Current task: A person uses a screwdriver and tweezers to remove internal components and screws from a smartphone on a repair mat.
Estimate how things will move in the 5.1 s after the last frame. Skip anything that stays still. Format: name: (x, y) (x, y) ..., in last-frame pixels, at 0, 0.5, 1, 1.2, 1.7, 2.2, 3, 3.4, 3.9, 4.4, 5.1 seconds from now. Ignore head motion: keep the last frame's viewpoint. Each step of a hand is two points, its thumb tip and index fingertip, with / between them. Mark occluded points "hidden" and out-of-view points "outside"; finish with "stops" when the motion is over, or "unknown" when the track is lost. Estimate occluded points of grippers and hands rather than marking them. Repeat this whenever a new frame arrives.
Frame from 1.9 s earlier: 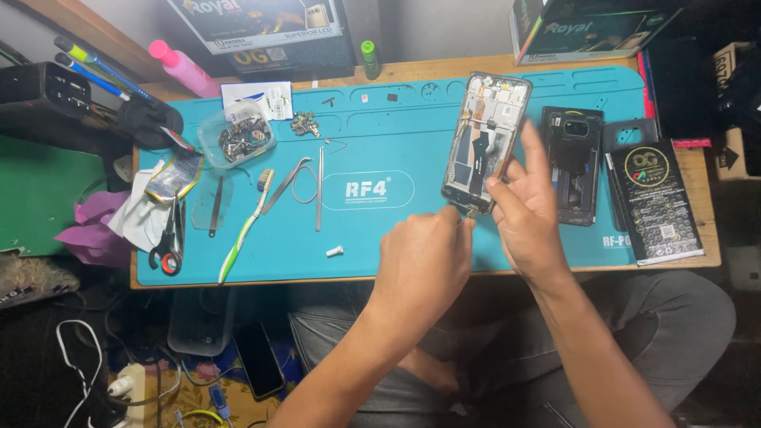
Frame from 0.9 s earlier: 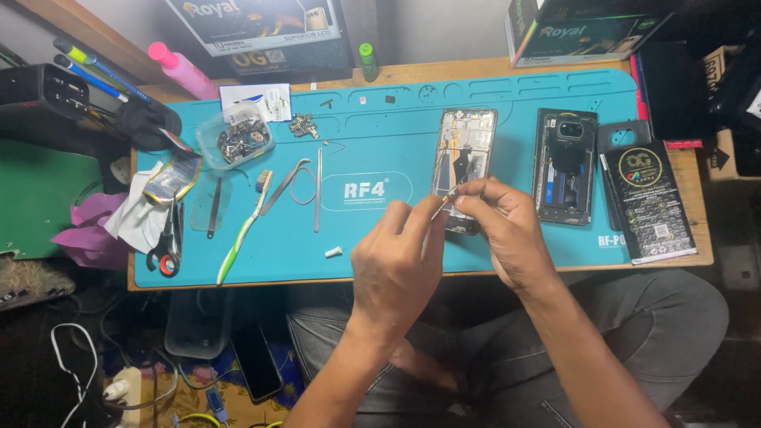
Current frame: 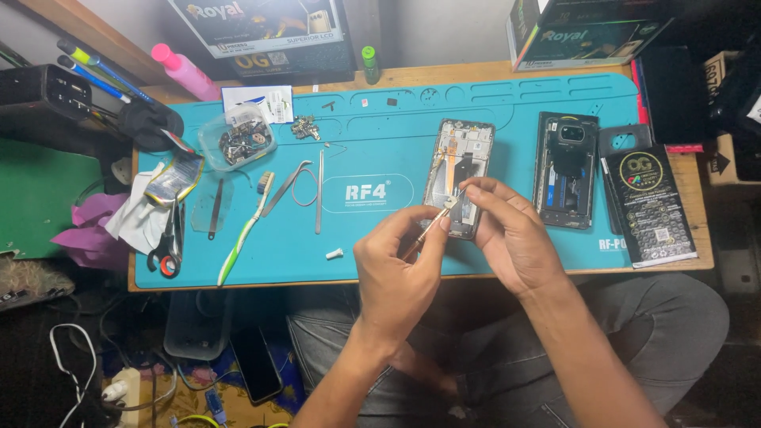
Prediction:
open smartphone frame with exposed internals: (460, 177) (488, 155) (482, 152) (477, 152) (477, 152) (478, 149) (480, 156) (498, 150) (468, 165) stops
thin metal precision screwdriver: (428, 231) (408, 235) (410, 233) (416, 229) hidden hidden hidden (427, 206) (435, 206) (428, 222) (428, 222)
left hand: (442, 221)/(445, 215) (415, 231)/(415, 225) (417, 229)/(416, 220) (421, 226)/(418, 211) (432, 220)/(411, 215) (429, 215)/(416, 224) (429, 217)/(415, 213) (426, 204)/(433, 210) (432, 201)/(448, 207) (433, 220)/(438, 218) (435, 225)/(438, 218)
right hand: (472, 187)/(463, 181) (479, 209)/(529, 126) (479, 212)/(522, 125) (477, 211)/(517, 124) (476, 209)/(516, 123) (476, 208)/(515, 122) (479, 207)/(518, 123) (484, 190)/(527, 128) (455, 200)/(454, 195) (474, 196)/(465, 189) (475, 196)/(465, 192)

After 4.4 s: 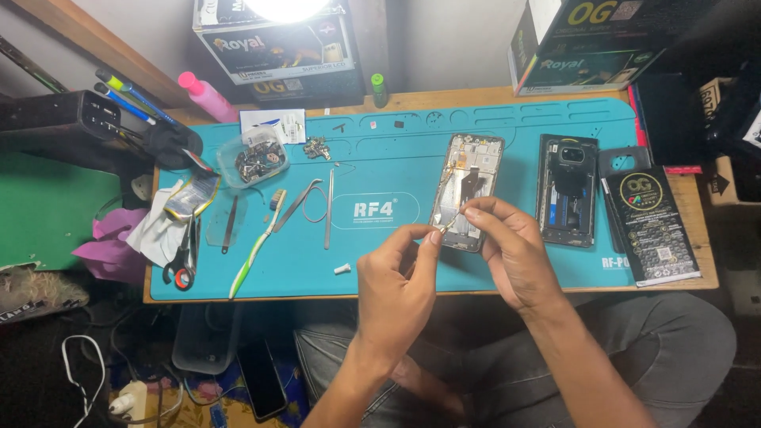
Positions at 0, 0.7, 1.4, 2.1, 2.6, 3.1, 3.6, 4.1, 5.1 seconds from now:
open smartphone frame with exposed internals: (466, 193) (466, 193) (462, 196) (488, 171) (486, 172) (485, 168) (505, 168) (460, 198) (460, 195)
thin metal precision screwdriver: (430, 243) (430, 242) (429, 249) (414, 250) (426, 240) (429, 234) (433, 229) (436, 230) (430, 240)
left hand: (435, 240)/(439, 239) (437, 245)/(440, 239) (439, 241)/(442, 235) (416, 248)/(418, 240) (428, 244)/(418, 223) (432, 231)/(415, 236) (432, 225)/(430, 235) (439, 228)/(444, 222) (433, 236)/(440, 235)
right hand: (474, 218)/(465, 212) (475, 218)/(466, 215) (465, 216)/(458, 209) (480, 223)/(524, 148) (479, 222)/(523, 147) (480, 217)/(524, 143) (490, 209)/(549, 134) (453, 223)/(449, 217) (468, 210)/(462, 208)

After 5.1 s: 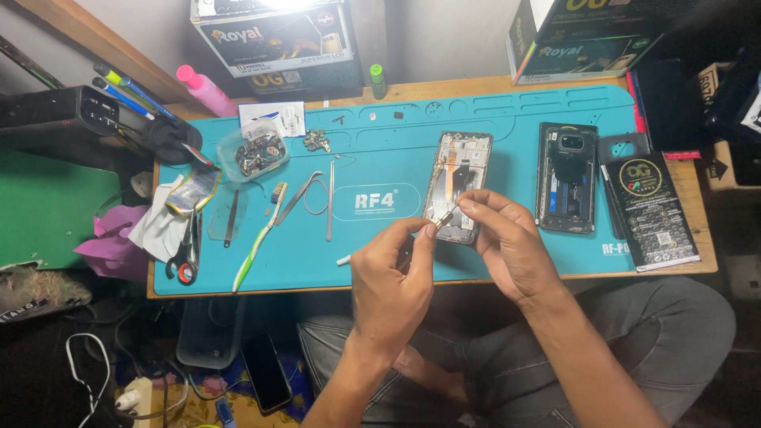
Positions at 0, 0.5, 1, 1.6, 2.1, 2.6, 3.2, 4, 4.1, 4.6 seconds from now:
open smartphone frame with exposed internals: (458, 187) (458, 189) (475, 170) (470, 168) (468, 167) (474, 166) (475, 170) (473, 202) (476, 203) (493, 199)
thin metal precision screwdriver: (428, 233) (429, 237) (438, 254) (442, 250) hidden hidden hidden (389, 201) stops
black OG screen protector sleeve: (652, 212) (652, 212) (652, 212) (652, 212) (652, 212) (652, 212) (652, 212) (652, 212) (652, 212) (636, 199)
left hand: (430, 228)/(438, 227) (435, 233)/(439, 230) (443, 250)/(444, 247) (447, 247)/(446, 242) (458, 245)/(445, 220) (464, 237)/(444, 234) (470, 242)/(449, 226) (445, 181)/(454, 188) (448, 184)/(462, 184) (464, 179)/(476, 176)
right hand: (466, 202)/(460, 200) (466, 203)/(461, 201) (490, 194)/(514, 141) (484, 198)/(496, 151) (481, 197)/(494, 151) (485, 197)/(497, 148) (486, 200)/(499, 153) (504, 197)/(494, 169) (526, 190)/(524, 160) (597, 204)/(650, 178)

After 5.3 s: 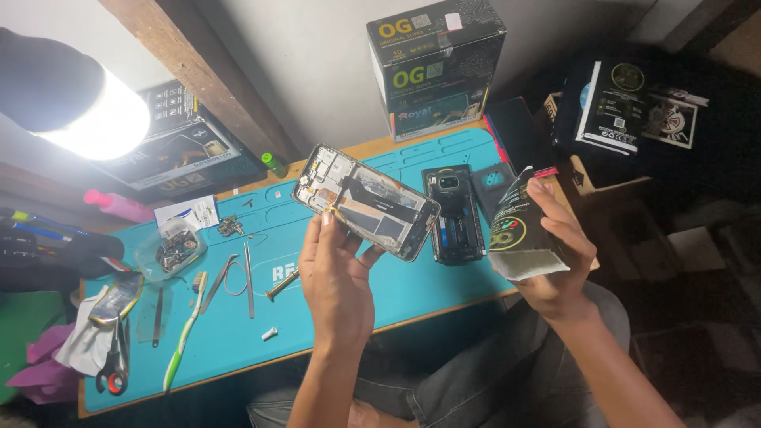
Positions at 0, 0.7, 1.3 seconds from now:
black OG screen protector sleeve: (523, 231) (490, 232) (436, 251)
left hand: (326, 218)/(345, 198) (317, 227)/(336, 205) (344, 230)/(329, 199)
right hand: (495, 261)/(548, 222) (476, 244)/(505, 199) (424, 271)/(438, 204)

